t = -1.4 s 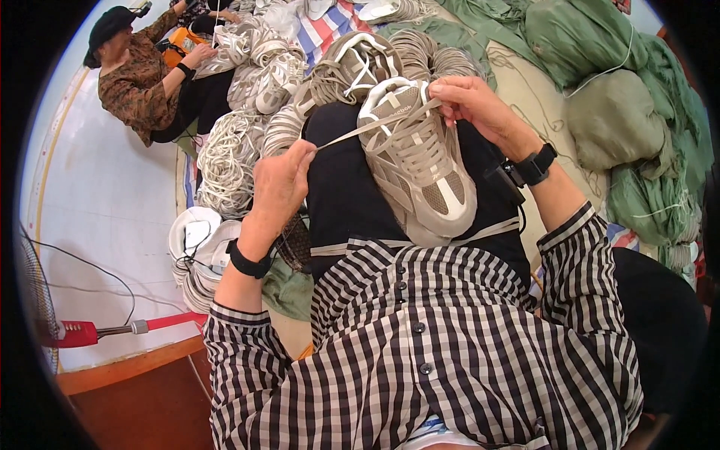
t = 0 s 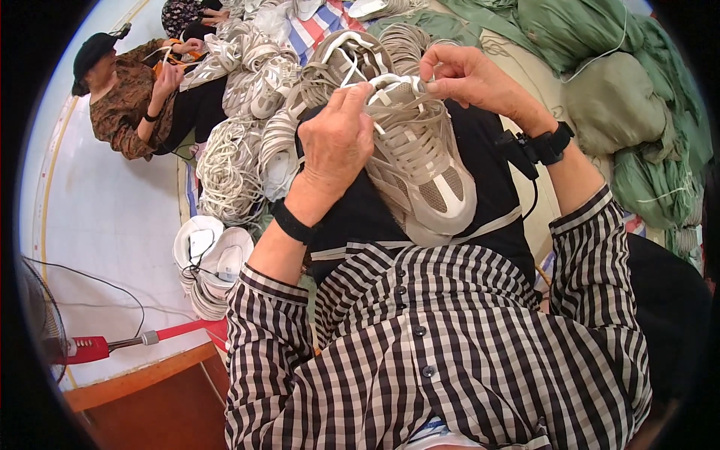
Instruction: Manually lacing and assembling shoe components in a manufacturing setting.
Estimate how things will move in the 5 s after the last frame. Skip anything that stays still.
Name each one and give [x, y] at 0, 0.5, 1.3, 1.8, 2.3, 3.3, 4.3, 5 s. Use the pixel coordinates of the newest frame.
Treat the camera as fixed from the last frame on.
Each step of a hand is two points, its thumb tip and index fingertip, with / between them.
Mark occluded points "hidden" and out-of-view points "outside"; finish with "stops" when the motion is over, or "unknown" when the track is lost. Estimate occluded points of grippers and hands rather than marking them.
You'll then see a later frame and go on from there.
left hand: [357, 106]/[367, 89] [372, 136]/[379, 124] [383, 151]/[384, 132] [383, 143]/[383, 139] [388, 144]/[392, 136] [379, 131]/[376, 133] [357, 124]/[363, 116] [372, 137]/[369, 130]
right hand: [428, 90]/[429, 85] [437, 49]/[441, 49] [426, 120]/[420, 110] [426, 136]/[431, 125] [420, 131]/[431, 119] [431, 112]/[427, 104] [451, 110]/[450, 107] [432, 110]/[438, 106]

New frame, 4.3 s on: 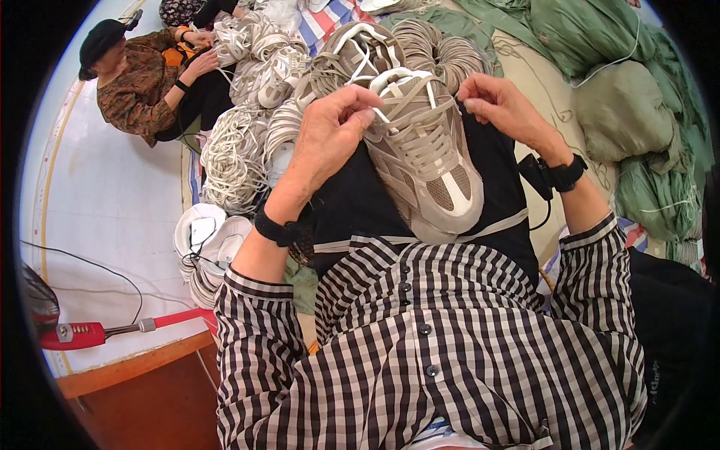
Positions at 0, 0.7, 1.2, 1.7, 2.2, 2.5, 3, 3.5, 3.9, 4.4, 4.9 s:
left hand: [369, 115]/[376, 107] [384, 128]/[381, 122] [375, 115]/[379, 108] [389, 120]/[369, 127] [377, 125]/[373, 141] [379, 127]/[381, 143] [371, 149]/[371, 154] [375, 146]/[370, 147] [377, 144]/[374, 144] [369, 135]/[372, 123] [378, 128]/[378, 124]
right hand: [465, 106]/[464, 102] [446, 105]/[452, 101] [445, 107]/[448, 99] [440, 102]/[450, 100] [439, 97]/[452, 100] [441, 97]/[450, 99] [456, 124]/[460, 119] [441, 113]/[446, 101] [445, 112]/[450, 104] [462, 110]/[462, 100] [441, 101]/[435, 89]

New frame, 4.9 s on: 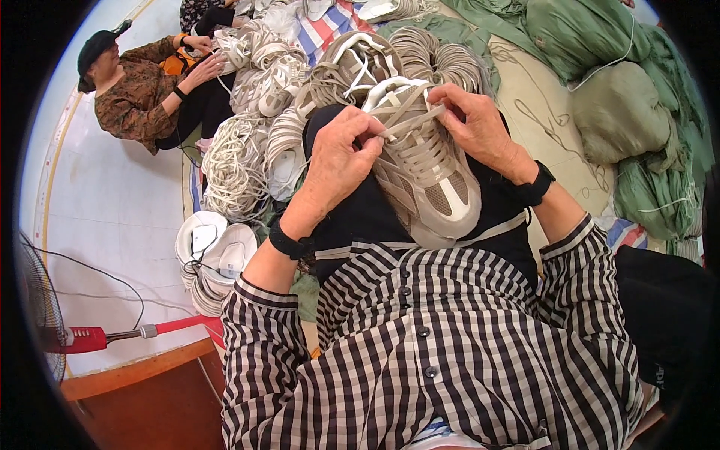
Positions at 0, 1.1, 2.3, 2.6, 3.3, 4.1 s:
beige sneaker upper: [422, 157] [415, 154] [317, 47] [359, 12] [447, 36] [446, 42]
beige sneaker upper: hidden hidden [408, 161] [406, 158] [405, 172] [415, 178]
left hand: [378, 136]/[378, 132] [342, 132]/[342, 111] [285, 31]/[282, 33] outside [392, 35]/[392, 18] [402, 136]/[393, 110]
right hand: [439, 109]/[433, 97] [471, 216]/[448, 198] [416, 91]/[421, 79] [385, 90]/[409, 90] [436, 106]/[422, 102] [411, 112]/[383, 94]

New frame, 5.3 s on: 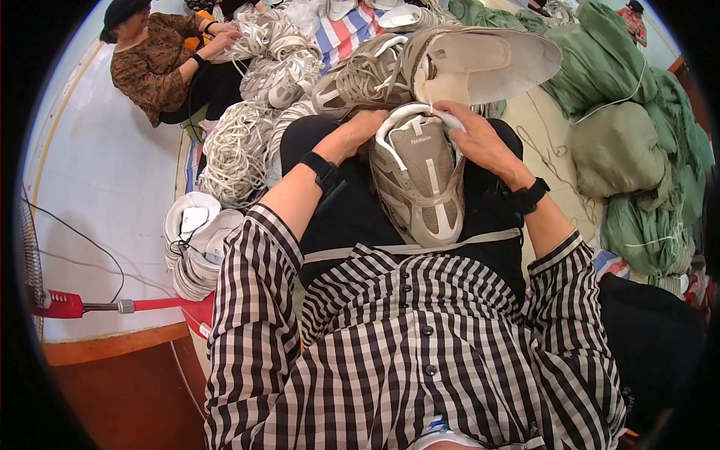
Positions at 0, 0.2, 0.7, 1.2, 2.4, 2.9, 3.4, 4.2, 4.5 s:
beige sneaker upper: [420, 174] [411, 177] [412, 180] [417, 180] [456, 156] [448, 154] [440, 152] [443, 147] [443, 147]
left hand: [387, 113]/[392, 123] [379, 117]/[392, 127] [376, 149]/[378, 134] [365, 156]/[371, 142] [409, 86]/[410, 98] [403, 90]/[407, 91] [405, 95]/[408, 102] [364, 137]/[370, 131] [384, 242]/[392, 227]
right hand: [449, 130]/[436, 106] [449, 113]/[436, 110] [444, 154]/[443, 155] [424, 149]/[430, 153] [495, 102]/[490, 108] [473, 100]/[465, 90] [481, 118]/[473, 100] [519, 182]/[517, 168] [501, 242]/[501, 224]

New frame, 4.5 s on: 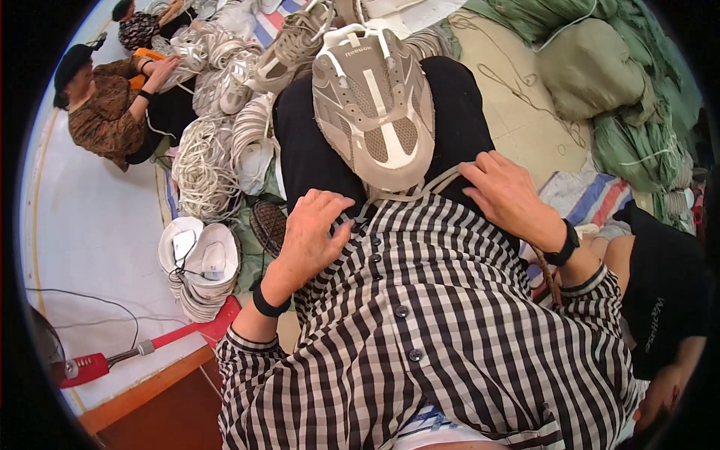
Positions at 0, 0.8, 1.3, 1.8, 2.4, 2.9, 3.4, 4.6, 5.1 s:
flat beige shoelace: [441, 180] [407, 189] [430, 219] [306, 95] [322, 127] [339, 166] [370, 217] [421, 123] [421, 122]
left hand: [346, 220]/[349, 203] [335, 186]/[337, 175] [404, 237]/[420, 192] [108, 212]/[114, 188] [84, 275]/[83, 267] [101, 289]/[103, 286] [127, 284]/[129, 280] [393, 146]/[352, 78] unknown
right hand: [473, 193]/[468, 174] [444, 182]/[437, 169] [463, 220]/[461, 210] [611, 84]/[603, 78] [606, 85]/[603, 78] [628, 103]/[629, 100] [623, 111]/[619, 111] [413, 101]/[408, 94] [411, 98]/[410, 93]

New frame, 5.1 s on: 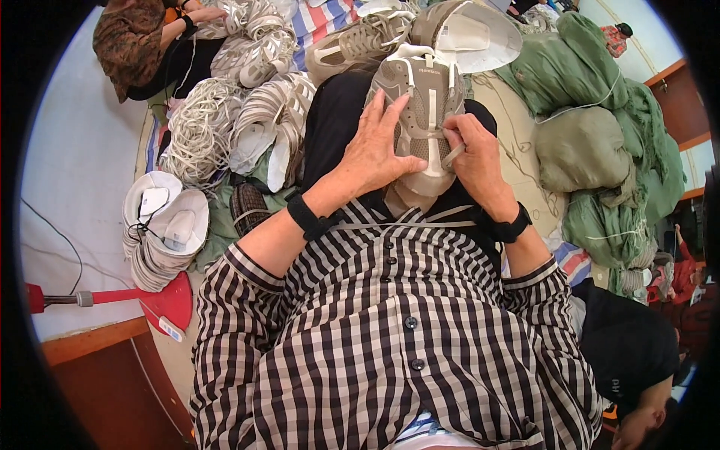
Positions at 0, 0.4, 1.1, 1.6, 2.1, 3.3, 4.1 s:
flat beige shoelace: [452, 154] [448, 150] [442, 153] [450, 151] [444, 147] [465, 146] [415, 129]
right hand: [449, 131]/[450, 126] [445, 132]/[448, 128] [443, 136]/[438, 125] [439, 133]/[444, 128] [434, 131]/[437, 126] [599, 334]/[596, 320] [479, 177]/[482, 159]

